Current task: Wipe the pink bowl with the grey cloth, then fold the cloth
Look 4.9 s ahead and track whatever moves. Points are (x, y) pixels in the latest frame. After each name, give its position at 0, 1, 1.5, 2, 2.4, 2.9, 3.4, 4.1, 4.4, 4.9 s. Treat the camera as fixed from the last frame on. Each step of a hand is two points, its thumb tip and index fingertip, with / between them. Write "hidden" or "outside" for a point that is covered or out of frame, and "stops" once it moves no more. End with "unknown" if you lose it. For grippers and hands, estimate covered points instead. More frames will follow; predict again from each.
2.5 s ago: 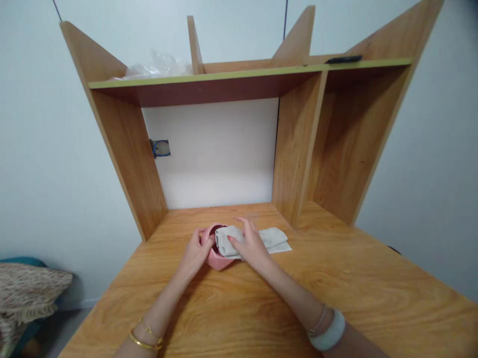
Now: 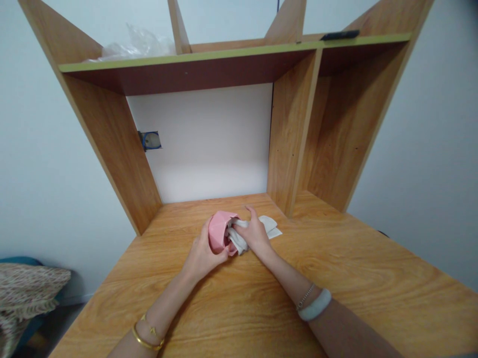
pink hexagonal bowl: (223, 232) (222, 226) (223, 223) (222, 238) (222, 240) (225, 220) (222, 226) (222, 235) (221, 242) (223, 220)
left hand: (228, 247)/(213, 216) (215, 231)/(193, 210) (229, 242)/(211, 215) (221, 246)/(214, 220) (221, 245)/(213, 216) (227, 239)/(211, 218) (224, 241)/(209, 223) (219, 240)/(212, 219) (220, 246)/(214, 223) (219, 236)/(202, 209)
right hand: (234, 225)/(246, 207) (238, 226)/(244, 207) (231, 225)/(242, 207) (233, 229)/(240, 203) (234, 232)/(235, 207) (236, 223)/(238, 210) (232, 227)/(242, 209) (234, 226)/(243, 201) (232, 233)/(234, 207) (237, 222)/(240, 204)

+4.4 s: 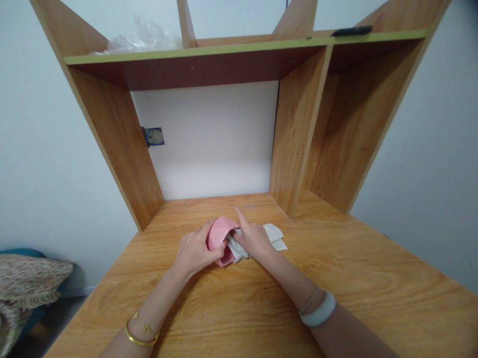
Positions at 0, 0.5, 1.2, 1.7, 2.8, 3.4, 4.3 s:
pink hexagonal bowl: (223, 240) (226, 219) (227, 224) (222, 236) (223, 220) (226, 232) (222, 238)
grey cloth: (252, 242) (250, 240) (249, 249) (251, 246) (245, 251) (251, 251) (256, 247)
left hand: (222, 244)/(216, 221) (221, 234)/(204, 206) (228, 246)/(215, 215) (218, 242)/(212, 214) (226, 240)/(209, 215) (229, 246)/(214, 220) (219, 235)/(216, 226)
right hand: (234, 232)/(236, 206) (239, 221)/(243, 203) (234, 225)/(247, 205) (234, 229)/(241, 201) (229, 226)/(241, 208) (236, 227)/(250, 203) (234, 225)/(240, 205)

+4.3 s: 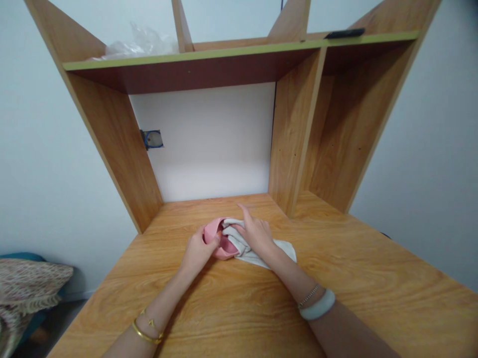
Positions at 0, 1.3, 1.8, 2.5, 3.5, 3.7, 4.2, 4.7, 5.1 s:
pink hexagonal bowl: (221, 239) (211, 218) (233, 220) (271, 216) stops
grey cloth: (255, 248) (237, 288) (237, 288) (237, 288) (228, 284) (232, 272) (235, 249) stops
left hand: (218, 236)/(215, 227) (205, 223)/(207, 228) (225, 234)/(223, 226) (227, 242)/(226, 255) (191, 233)/(192, 226) (189, 232)/(189, 226) (197, 242)/(202, 233) (196, 245)/(203, 242) (195, 246)/(201, 250)
right hand: (233, 226)/(239, 206) (232, 228)/(235, 216) (250, 218)/(243, 212) (284, 211)/(278, 211) (248, 278)/(248, 273) (260, 267)/(257, 265) (256, 251)/(254, 241) (261, 247)/(258, 245) (259, 260)/(259, 261)

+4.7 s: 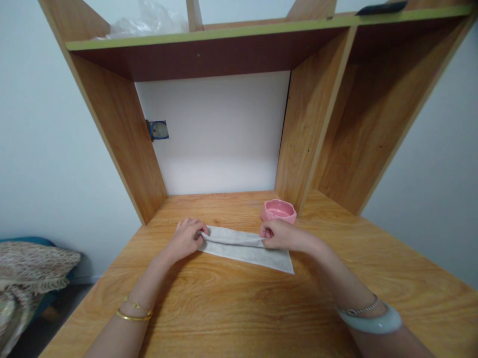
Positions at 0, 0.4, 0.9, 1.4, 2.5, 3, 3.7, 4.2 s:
grey cloth: (240, 247) (240, 247) (243, 248) (248, 245) (227, 252) (227, 255) (295, 240) (304, 239)
left hand: (199, 239)/(207, 237) (199, 240)/(204, 245) (223, 244)/(232, 242) (237, 260)/(243, 249) (194, 238)/(197, 244) (199, 241)/(202, 247) (200, 242)/(205, 249) (210, 241)/(219, 230)
right hand: (267, 246)/(264, 243) (264, 258)/(265, 260) (282, 250)/(285, 247) (281, 226)/(285, 229) (224, 223)/(230, 232) (247, 250)/(259, 257) (307, 233)/(319, 237) (249, 237)/(247, 229)

